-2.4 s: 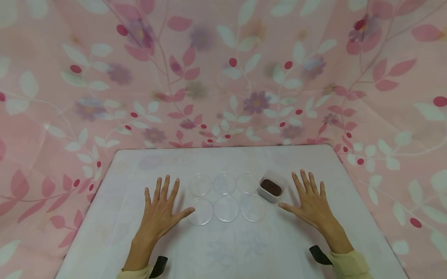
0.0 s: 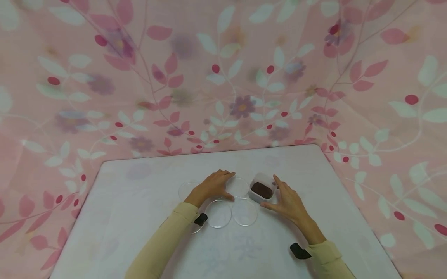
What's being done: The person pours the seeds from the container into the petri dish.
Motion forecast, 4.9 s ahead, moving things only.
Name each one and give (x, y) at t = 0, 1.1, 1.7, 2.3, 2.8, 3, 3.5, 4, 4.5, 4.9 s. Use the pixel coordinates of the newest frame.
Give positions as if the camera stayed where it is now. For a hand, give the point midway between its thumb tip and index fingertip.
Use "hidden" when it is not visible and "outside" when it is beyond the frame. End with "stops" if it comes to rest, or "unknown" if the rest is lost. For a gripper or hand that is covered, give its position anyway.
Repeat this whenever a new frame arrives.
square translucent plastic seed container: (263, 188) (262, 189) (262, 189) (265, 182) (264, 175) (261, 174) (257, 174) (255, 174) stops
right hand: (267, 191) (266, 190) (264, 190) (268, 184) (265, 176) (262, 175) (257, 175) (256, 175) (254, 176) (252, 176)

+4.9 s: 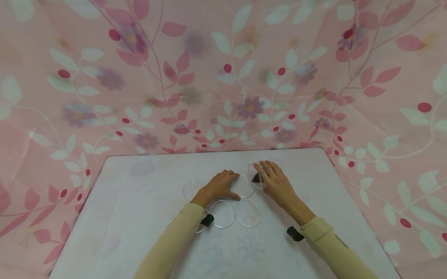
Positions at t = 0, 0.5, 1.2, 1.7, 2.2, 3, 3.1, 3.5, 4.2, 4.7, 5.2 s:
square translucent plastic seed container: (258, 175) (257, 175) (257, 175) (257, 176) (258, 175) (259, 176) (259, 176) (261, 176) (269, 176) (274, 177) (277, 181)
right hand: (258, 178) (257, 176) (257, 176) (258, 176) (259, 178) (261, 178) (261, 178) (264, 178) (270, 177) (275, 179) (280, 182)

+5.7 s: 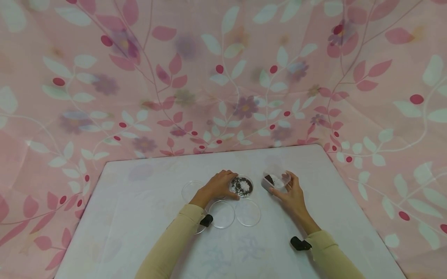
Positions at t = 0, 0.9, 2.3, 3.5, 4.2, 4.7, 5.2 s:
clear round petri dish lid: (248, 212) (248, 212) (248, 212) (253, 184) (253, 181) (250, 181) (247, 182)
right hand: (278, 181) (279, 180) (245, 215) (252, 186) (256, 180) (254, 183) (250, 183)

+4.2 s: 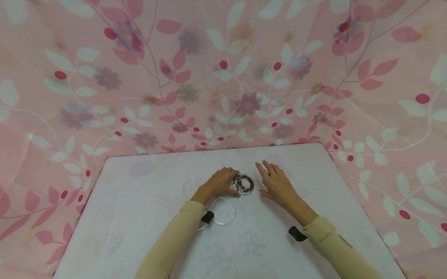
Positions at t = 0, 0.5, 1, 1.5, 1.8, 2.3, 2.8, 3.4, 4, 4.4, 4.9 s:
clear round petri dish lid: (254, 178) (251, 179) (248, 179) (243, 180) stops
left hand: (238, 185) (238, 184) (239, 185) (239, 184) (239, 184) (239, 184) (232, 184) (231, 184) (230, 184) (221, 183) (217, 186)
right hand: (257, 178) (255, 181) (252, 181) (243, 180) (238, 182) (234, 183) (236, 186) stops

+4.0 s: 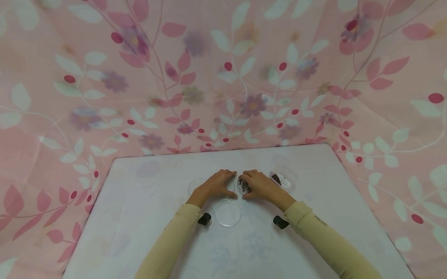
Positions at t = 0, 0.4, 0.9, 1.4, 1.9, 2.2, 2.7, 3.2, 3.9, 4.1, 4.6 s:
left hand: (235, 185) (226, 184) (222, 187) stops
right hand: (240, 188) (239, 188) (239, 189) (239, 189) (240, 188) (250, 177) (282, 173) (287, 182) (287, 182) (287, 182) (284, 178)

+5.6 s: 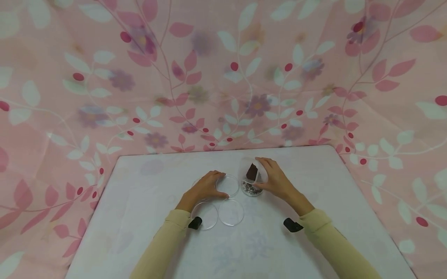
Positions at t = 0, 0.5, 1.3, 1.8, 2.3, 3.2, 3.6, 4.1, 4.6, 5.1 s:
square translucent plastic seed container: (253, 171) (244, 172) (240, 173) (238, 174) (238, 174) (238, 174) (239, 174) (241, 174) (244, 173) (251, 170)
right hand: (254, 172) (247, 174) (241, 176) (240, 176) (241, 175) (240, 176) (241, 176) (243, 175) (247, 173) (254, 172)

